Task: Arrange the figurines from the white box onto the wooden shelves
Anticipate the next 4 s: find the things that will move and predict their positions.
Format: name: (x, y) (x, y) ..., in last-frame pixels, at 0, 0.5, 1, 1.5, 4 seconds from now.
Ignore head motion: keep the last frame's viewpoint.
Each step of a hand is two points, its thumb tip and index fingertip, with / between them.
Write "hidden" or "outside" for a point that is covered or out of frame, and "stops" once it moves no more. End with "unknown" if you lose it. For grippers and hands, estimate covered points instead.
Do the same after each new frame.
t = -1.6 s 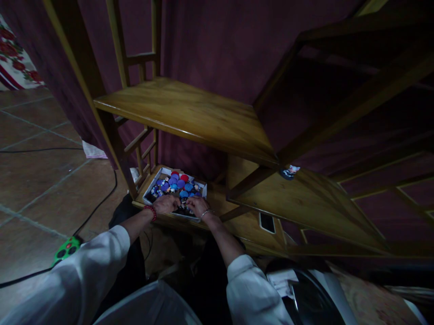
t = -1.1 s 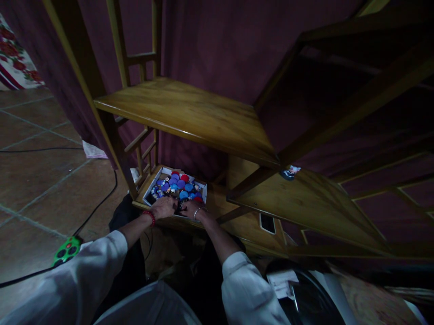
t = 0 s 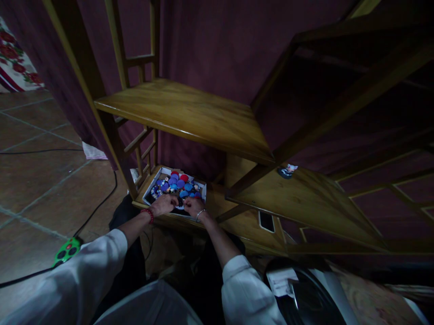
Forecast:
left hand: (172, 206)/(179, 207) (174, 206)/(179, 206) (176, 208)/(180, 206) (178, 208)/(178, 206) (159, 194)/(162, 194)
right hand: (185, 206)/(183, 205) (186, 207)/(182, 205) (185, 206)/(181, 203) (183, 203)/(181, 198) (189, 204)/(185, 194)

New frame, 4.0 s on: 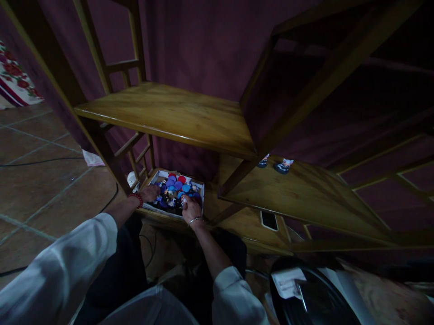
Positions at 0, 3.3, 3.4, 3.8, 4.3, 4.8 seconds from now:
small white and blue figurine: (184, 202) (187, 199) (189, 199) (196, 197) stops
left hand: (156, 197)/(160, 197) (167, 190)/(171, 181) (167, 191)/(171, 182) (170, 192)/(172, 187) (179, 194)/(180, 188) (177, 203)/(181, 201)
right hand: (186, 205)/(182, 195) (187, 202)/(186, 194) (190, 202)/(188, 193) (195, 200)/(194, 192) stops

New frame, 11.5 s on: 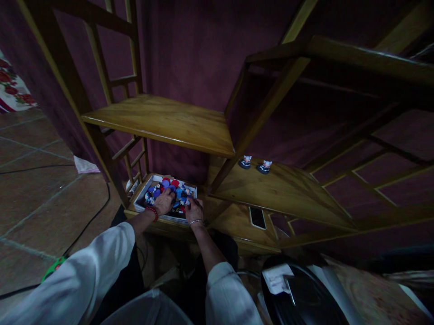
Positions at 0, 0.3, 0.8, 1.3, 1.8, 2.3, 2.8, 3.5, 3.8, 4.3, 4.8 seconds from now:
right hand: (188, 205)/(186, 198) (188, 205)/(186, 199) (187, 204)/(185, 199) (182, 204)/(181, 200) (181, 202)/(181, 195) stops

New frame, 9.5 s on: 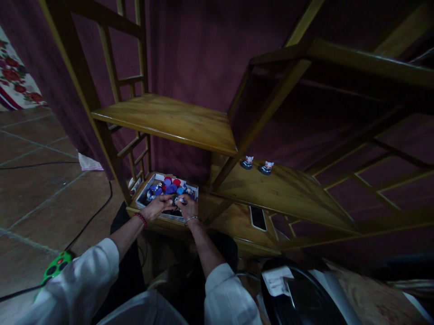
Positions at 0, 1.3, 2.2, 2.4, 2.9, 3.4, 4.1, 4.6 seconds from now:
left hand: (175, 203)/(177, 198) (174, 201)/(176, 198) (174, 202)/(176, 197) (174, 201)/(176, 196) (174, 201)/(177, 190) (175, 201)/(177, 191) (175, 200)/(177, 192) (175, 200)/(176, 195)

